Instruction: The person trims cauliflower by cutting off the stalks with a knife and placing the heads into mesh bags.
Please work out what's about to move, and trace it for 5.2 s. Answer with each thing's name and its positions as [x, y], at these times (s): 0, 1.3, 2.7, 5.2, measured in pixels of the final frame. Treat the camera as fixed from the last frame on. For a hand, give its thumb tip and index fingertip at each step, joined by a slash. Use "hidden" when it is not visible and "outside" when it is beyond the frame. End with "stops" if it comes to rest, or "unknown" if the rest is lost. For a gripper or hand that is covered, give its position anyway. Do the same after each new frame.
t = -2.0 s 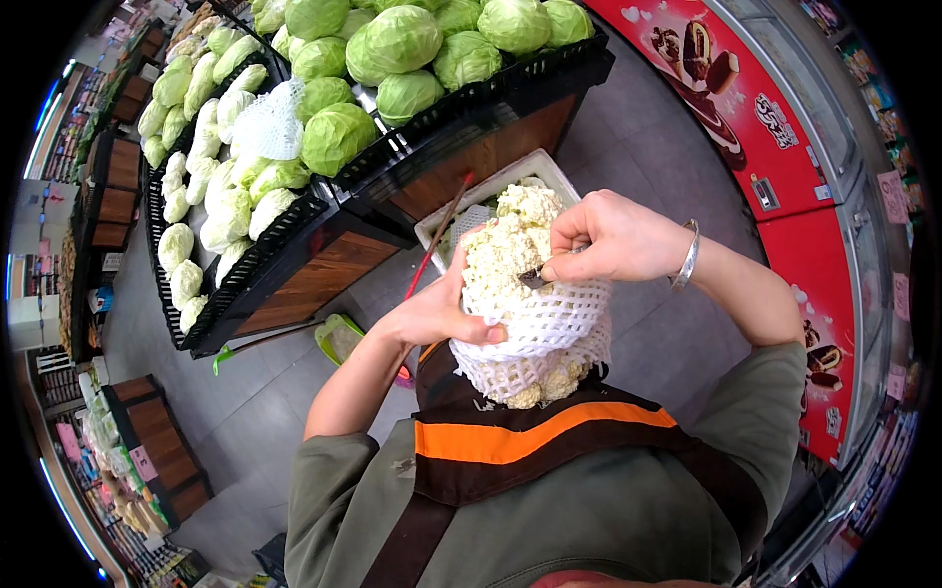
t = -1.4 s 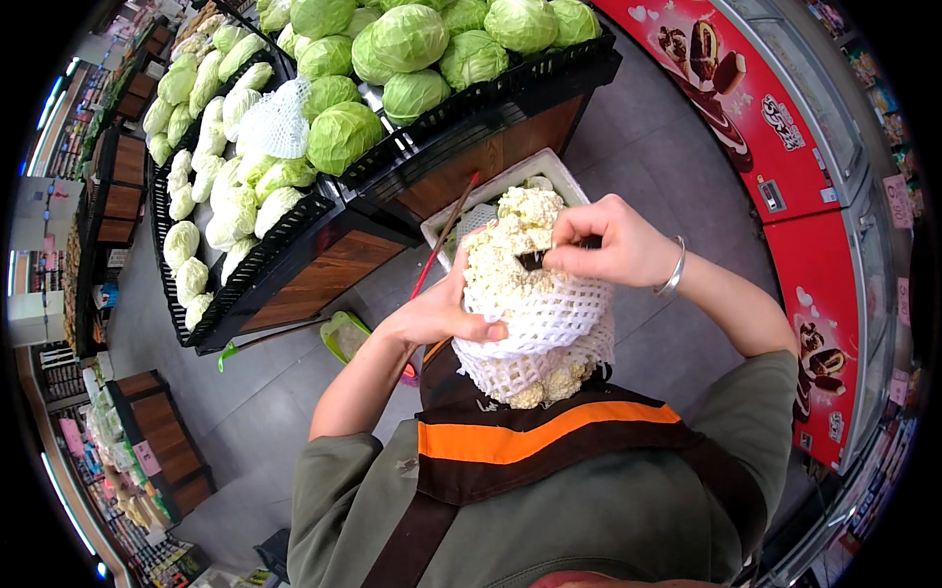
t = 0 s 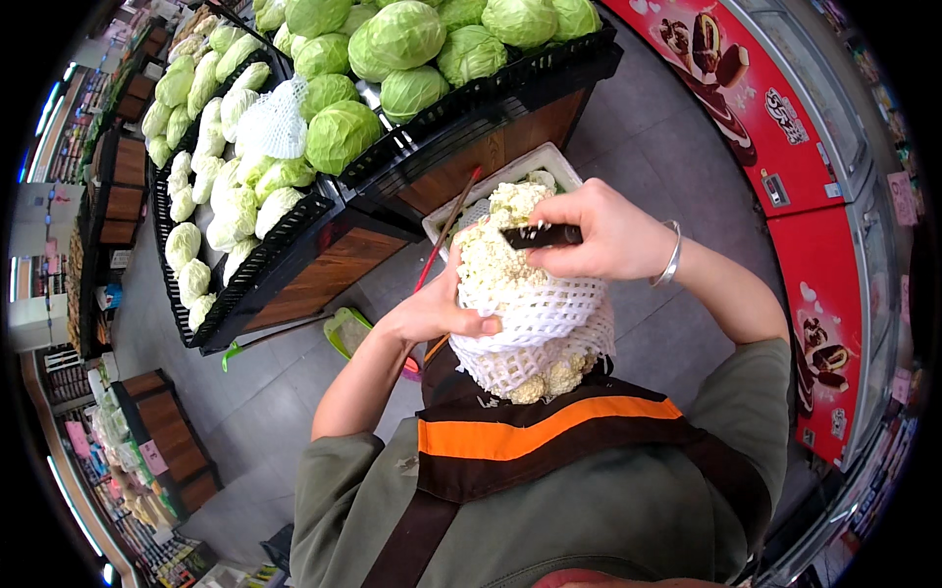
cauliflower in white foam net: [528, 294] [526, 292] [497, 292] [477, 302]
small black knife: [548, 235] [578, 200] hidden [529, 215]
left hand: [500, 326]/[485, 228] [487, 330]/[476, 233] [410, 248]/[440, 242] unknown
right hand: [540, 259]/[538, 243] [564, 215]/[564, 193] [545, 225]/[524, 232] [504, 233]/[515, 237]

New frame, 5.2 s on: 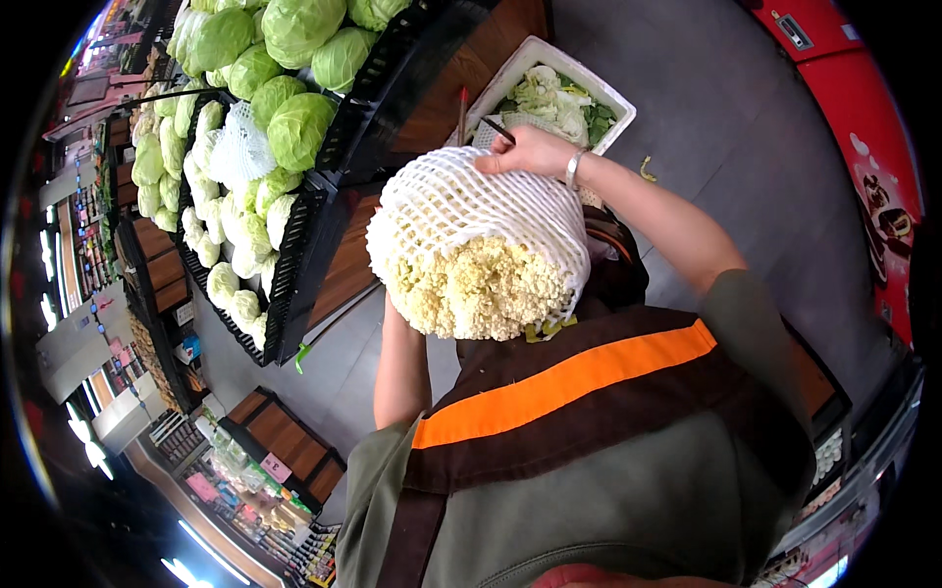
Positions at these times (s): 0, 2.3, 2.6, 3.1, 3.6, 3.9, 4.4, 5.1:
cauliflower in white foam net: [478, 244] [519, 286] [534, 279] [557, 283] [551, 275] stops
small black knife: [502, 132] hidden hidden hidden [581, 206] [582, 209] [584, 212] [578, 219]
right hand: [476, 165]/[499, 159] [494, 222]/[511, 229] [510, 211]/[525, 223] [529, 204]/[544, 197] [583, 212]/[558, 207] [584, 216]/[563, 210] [583, 221]/[571, 219] [586, 223]/[562, 222]

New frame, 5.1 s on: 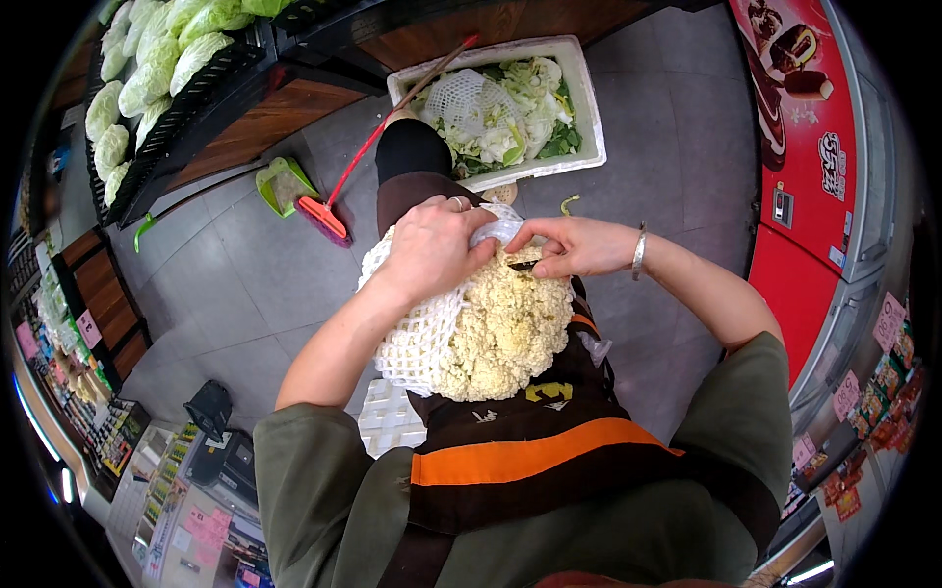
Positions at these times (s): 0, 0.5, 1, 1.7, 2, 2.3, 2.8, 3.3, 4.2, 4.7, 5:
cauliflower in white foam net: [469, 306] [467, 307] [468, 307] [470, 305] [469, 303] [470, 304] [474, 296] [479, 289] [475, 289] [470, 293] [469, 295]
small black knife: [531, 265] [532, 255] [529, 253] [525, 261] [523, 265] [521, 269] [547, 259] [528, 252] [518, 259] [508, 265] [503, 267]
left hand: [491, 245]/[489, 218] [489, 245]/[487, 219] [490, 257]/[493, 214] [479, 269]/[497, 254] [480, 278]/[500, 257] [480, 278]/[500, 257] [479, 275]/[497, 261] [479, 280]/[494, 270] [478, 284]/[493, 274] stops
right hand: [539, 277]/[511, 254] [538, 265]/[534, 250] [539, 256]/[546, 253] [529, 285]/[521, 263] [530, 297]/[522, 274] [533, 300]/[527, 277] [532, 272]/[533, 268] [547, 259]/[560, 250] [534, 254]/[537, 239] [532, 255]/[525, 251] [525, 251]/[522, 249]

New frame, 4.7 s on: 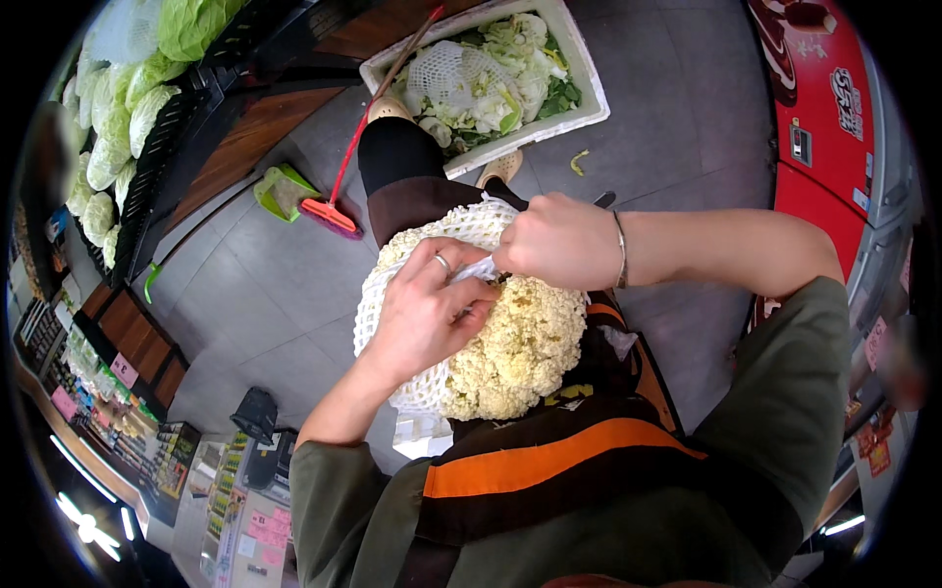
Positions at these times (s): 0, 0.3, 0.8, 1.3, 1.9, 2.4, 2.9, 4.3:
small black knife: [509, 275] [504, 277] [508, 274] [509, 269] [508, 271] [511, 269] [516, 261] [503, 243]
left hand: [478, 302]/[490, 293] [482, 301]/[487, 295] [484, 301]/[489, 287] [490, 296]/[493, 278] [483, 287]/[484, 280] [481, 285]/[485, 275] [470, 281]/[467, 270] [453, 260]/[463, 244]

